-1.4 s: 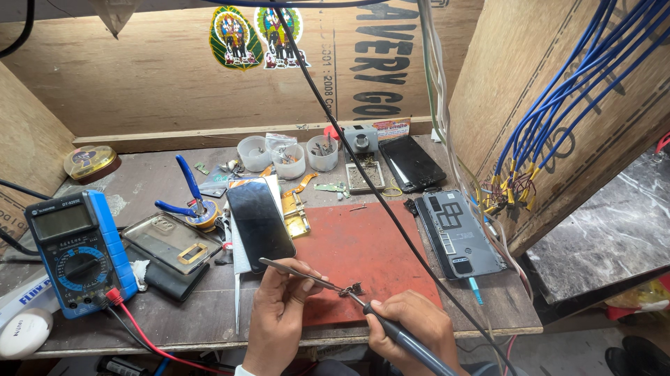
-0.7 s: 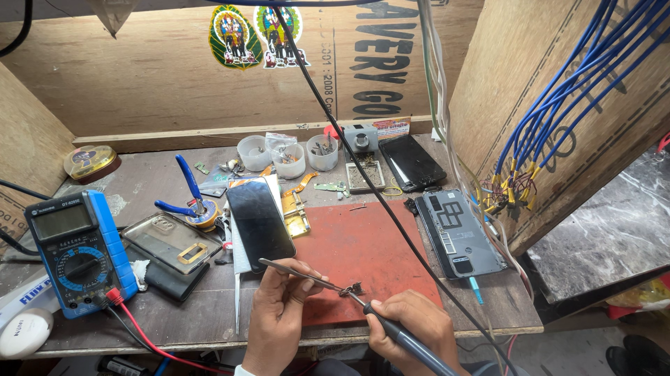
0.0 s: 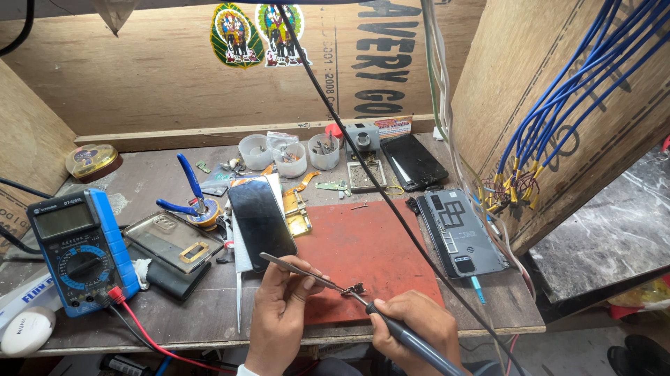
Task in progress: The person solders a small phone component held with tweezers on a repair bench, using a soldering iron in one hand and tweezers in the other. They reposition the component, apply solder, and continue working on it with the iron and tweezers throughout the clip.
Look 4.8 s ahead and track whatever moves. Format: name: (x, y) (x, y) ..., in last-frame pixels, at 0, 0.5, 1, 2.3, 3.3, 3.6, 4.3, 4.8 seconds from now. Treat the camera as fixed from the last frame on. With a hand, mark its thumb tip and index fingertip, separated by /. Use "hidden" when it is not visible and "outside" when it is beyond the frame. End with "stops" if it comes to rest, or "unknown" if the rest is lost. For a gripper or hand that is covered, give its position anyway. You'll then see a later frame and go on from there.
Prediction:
left hand: (309, 278)/(310, 266) (309, 279)/(310, 267) (310, 279)/(310, 268) (308, 278)/(309, 267) (309, 278)/(309, 266) (309, 278)/(308, 268) (306, 267)/(306, 258) (299, 265)/(299, 253)

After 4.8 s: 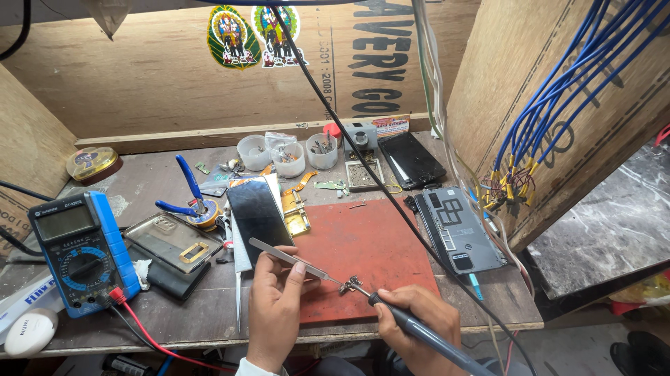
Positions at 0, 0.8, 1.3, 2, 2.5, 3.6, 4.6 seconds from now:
metal tweezers: (293, 261) (320, 258) (320, 269) (306, 268) (290, 267) (295, 282) (290, 270)
blue-grey soldering iron: (417, 328) (424, 308) (423, 308) (431, 327) (429, 319) stops
left hand: (298, 264)/(298, 252) (339, 286)/(321, 270) (336, 292)/(321, 279) (331, 286)/(315, 278) (297, 272)/(296, 255) (304, 289)/(301, 274) (299, 270)/(292, 258)
right hand: (382, 305)/(385, 292) (383, 284)/(388, 268) (382, 285)/(388, 268) (381, 302)/(385, 299) (385, 311)/(385, 299) stops

